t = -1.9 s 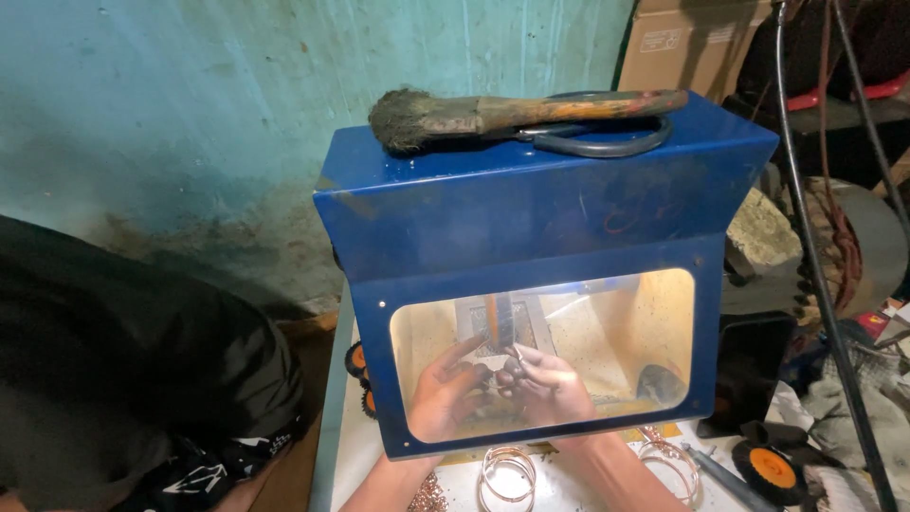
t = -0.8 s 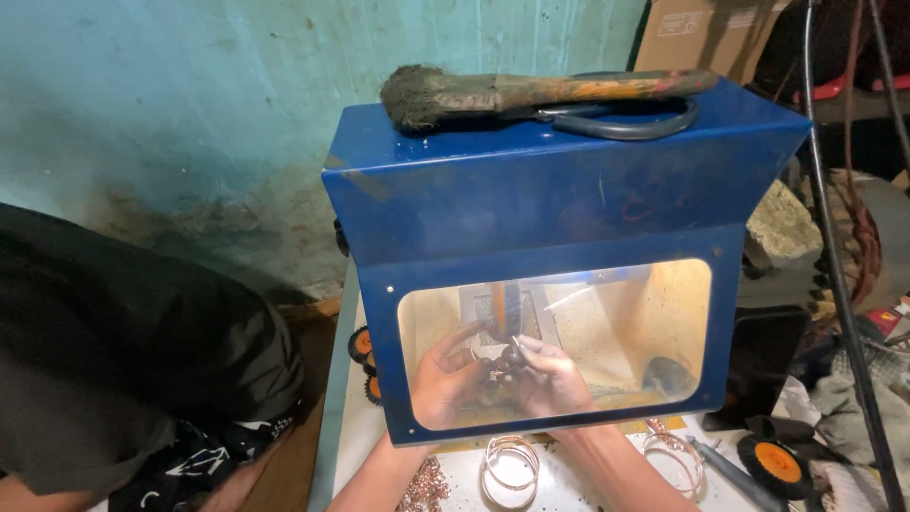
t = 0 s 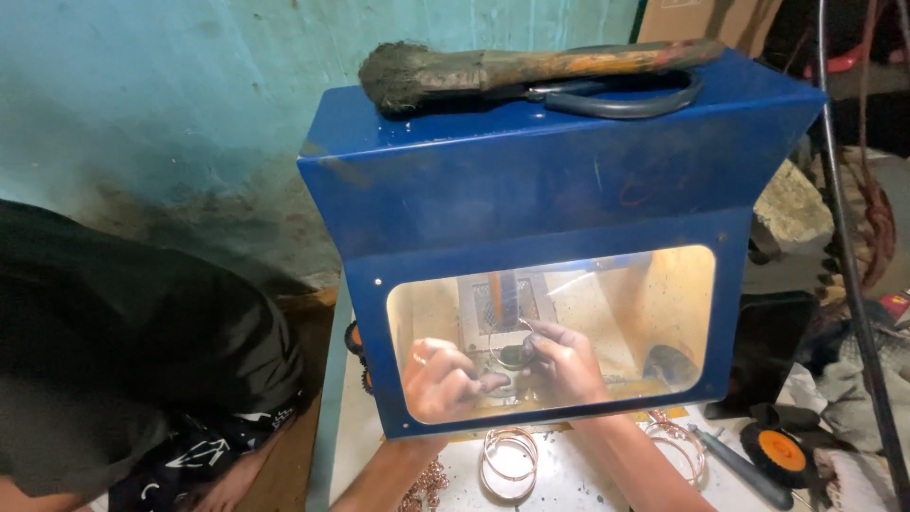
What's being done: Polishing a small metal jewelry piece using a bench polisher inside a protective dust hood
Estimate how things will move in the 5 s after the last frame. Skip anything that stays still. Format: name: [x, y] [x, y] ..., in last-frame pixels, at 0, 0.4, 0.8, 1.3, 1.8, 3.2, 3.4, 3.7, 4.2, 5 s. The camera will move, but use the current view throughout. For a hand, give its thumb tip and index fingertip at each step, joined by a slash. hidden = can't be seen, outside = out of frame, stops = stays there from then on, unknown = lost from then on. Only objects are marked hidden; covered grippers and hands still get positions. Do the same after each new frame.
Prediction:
thin rose-gold bangle: [510, 347] [503, 347] [500, 344] [493, 339] [503, 348] [496, 320] [493, 322] [494, 325] stops
left hand: [509, 383]/[465, 391] [503, 371]/[459, 389] [490, 347]/[493, 329] [494, 339]/[487, 336] [485, 337]/[493, 326] unknown
right hand: [532, 340]/[527, 318] [525, 343]/[520, 321] [509, 343]/[511, 324] [486, 355]/[501, 325] [517, 333]/[512, 323] [499, 353]/[499, 370] [505, 354]/[505, 369] [513, 340]/[514, 352] [511, 331]/[507, 331] [514, 329]/[499, 314]

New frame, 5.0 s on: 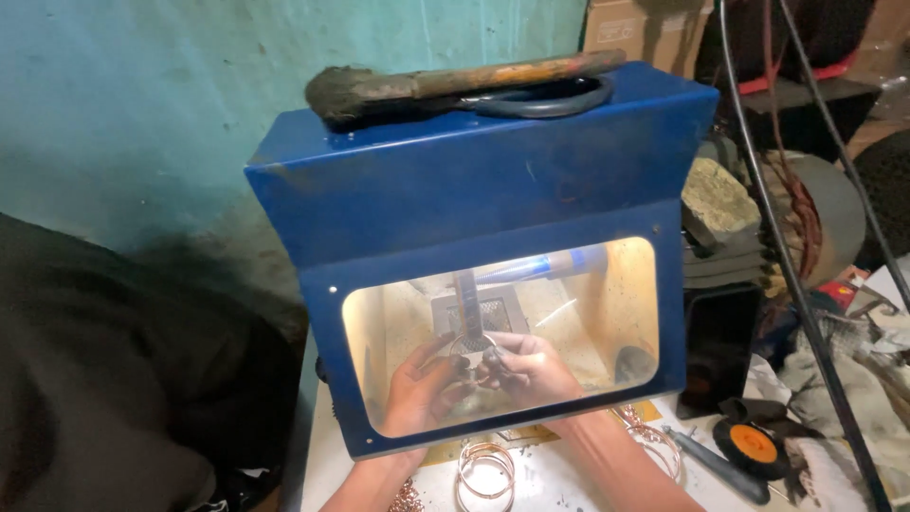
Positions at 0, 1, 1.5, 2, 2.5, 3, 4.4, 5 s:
green polishing compound block: hidden hidden hidden hidden [497, 374] [490, 356] hidden hidden
left hand: [463, 357]/[455, 331] [462, 361]/[460, 328] [474, 364]/[461, 333] [469, 367]/[461, 332] [453, 356]/[449, 339] [448, 356]/[439, 343] [453, 358]/[448, 346] [452, 360]/[450, 343]
right hand: [488, 357]/[472, 343] [491, 353]/[480, 353] [490, 353]/[468, 339] [486, 350]/[478, 361] [500, 344]/[493, 332] [487, 365]/[487, 346] [480, 370]/[479, 342] [482, 368]/[475, 351]

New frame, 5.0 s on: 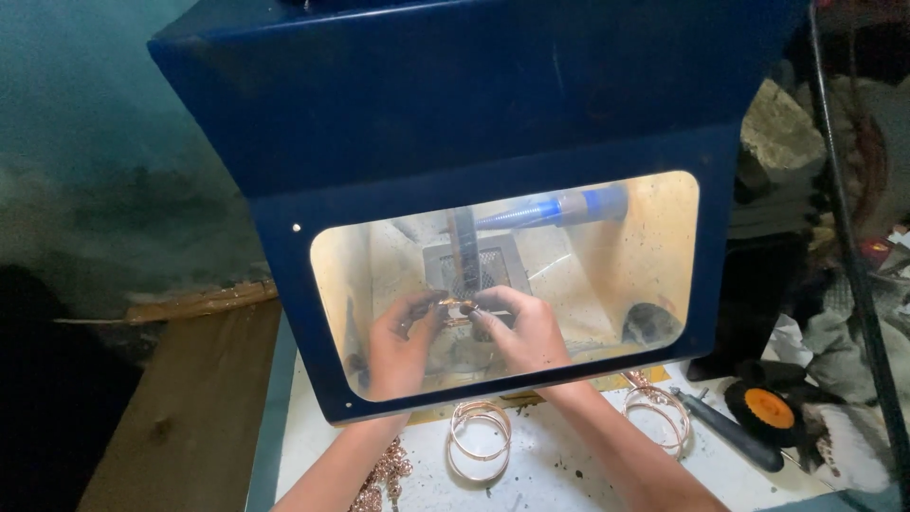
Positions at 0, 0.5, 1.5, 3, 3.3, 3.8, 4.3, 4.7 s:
left hand: [441, 309]/[440, 290] [453, 303]/[449, 286] [446, 299]/[443, 284] [455, 302]/[457, 284] [448, 297]/[449, 280] stops
right hand: [474, 319]/[467, 300] [481, 304]/[479, 290] [472, 301]/[472, 285] [477, 304]/[480, 286] [474, 305]/[475, 288] [473, 328]/[472, 311] stops

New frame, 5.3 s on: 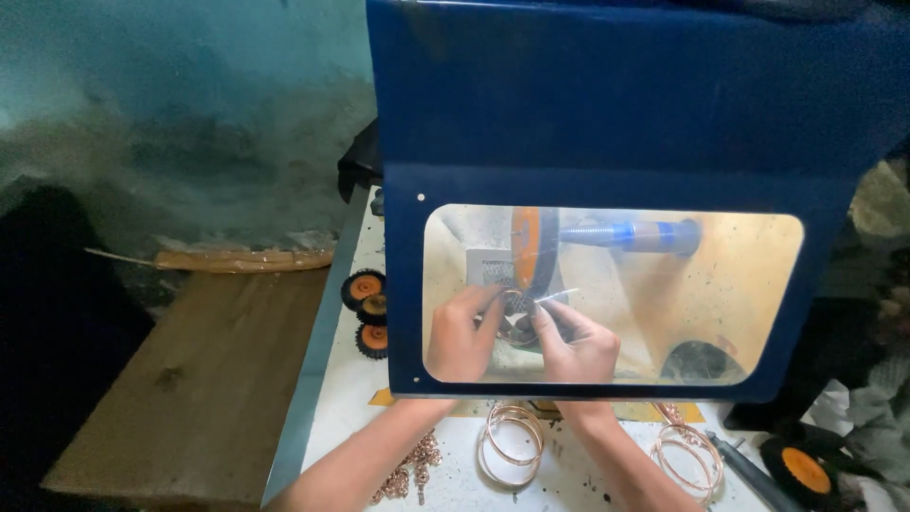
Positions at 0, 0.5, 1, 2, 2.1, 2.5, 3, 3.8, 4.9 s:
left hand: [502, 296]/[509, 283] [507, 296]/[514, 283] [521, 313]/[523, 297] [516, 296]/[509, 283] [513, 295]/[505, 283] [508, 293]/[504, 283] [504, 294]/[499, 285] [501, 295]/[497, 284] [499, 301]/[494, 274]

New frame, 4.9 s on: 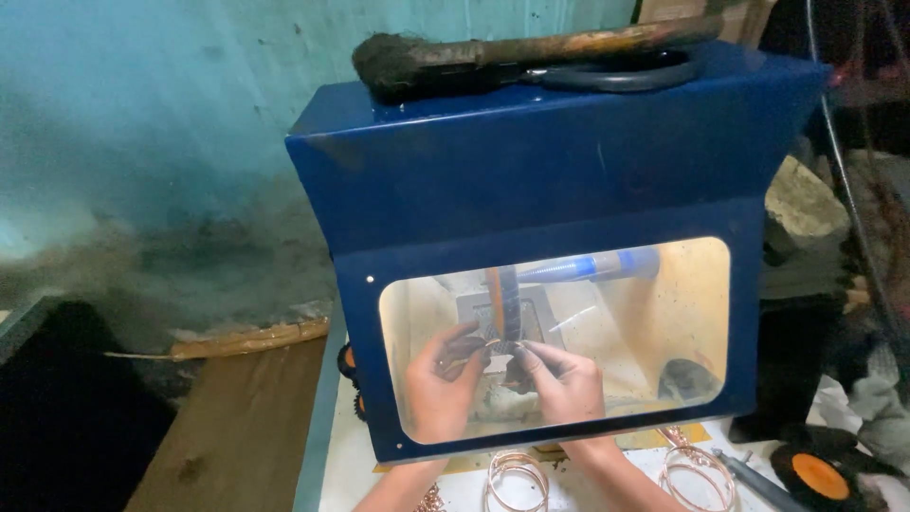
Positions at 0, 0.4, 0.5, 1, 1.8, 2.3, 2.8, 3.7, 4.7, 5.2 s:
left hand: [484, 350]/[476, 324] [482, 348]/[474, 324] [482, 349]/[474, 325] [489, 350]/[476, 329] [493, 350]/[479, 329] [490, 353]/[476, 326] [496, 367]/[487, 341] [488, 349]/[475, 319] [487, 354]/[474, 329] [489, 350]/[475, 332]
right hand: [517, 348]/[509, 341] [517, 345]/[506, 343] [517, 345]/[505, 343] [518, 344]/[507, 349] [518, 343]/[512, 341] [516, 347]/[511, 338] [519, 367]/[510, 353] [517, 348]/[508, 352] [513, 357]/[514, 340] [515, 370]/[519, 341]

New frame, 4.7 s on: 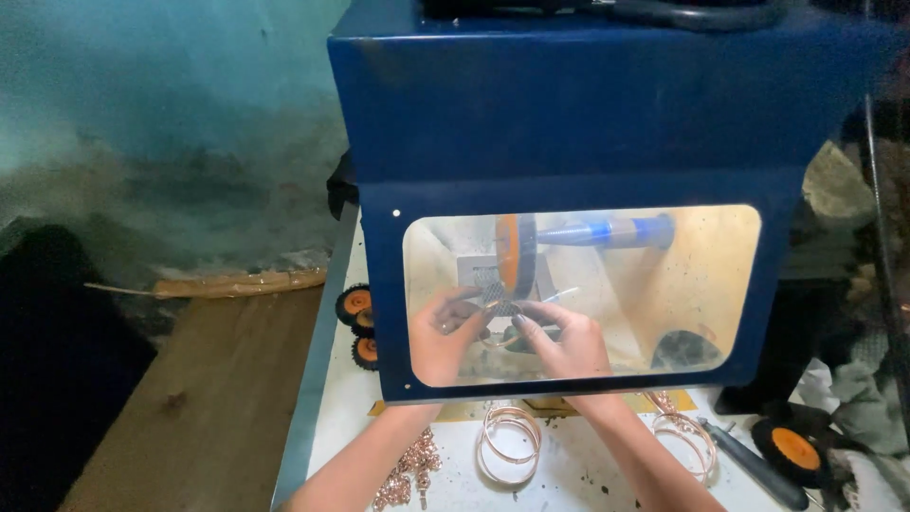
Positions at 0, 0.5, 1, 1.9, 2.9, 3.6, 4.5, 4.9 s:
left hand: [492, 313]/[480, 288] [495, 309]/[481, 290] [485, 315]/[491, 300] [493, 307]/[491, 292] [490, 299]/[484, 288] [488, 303]/[489, 288] [494, 309]/[502, 297] [489, 307]/[491, 292]

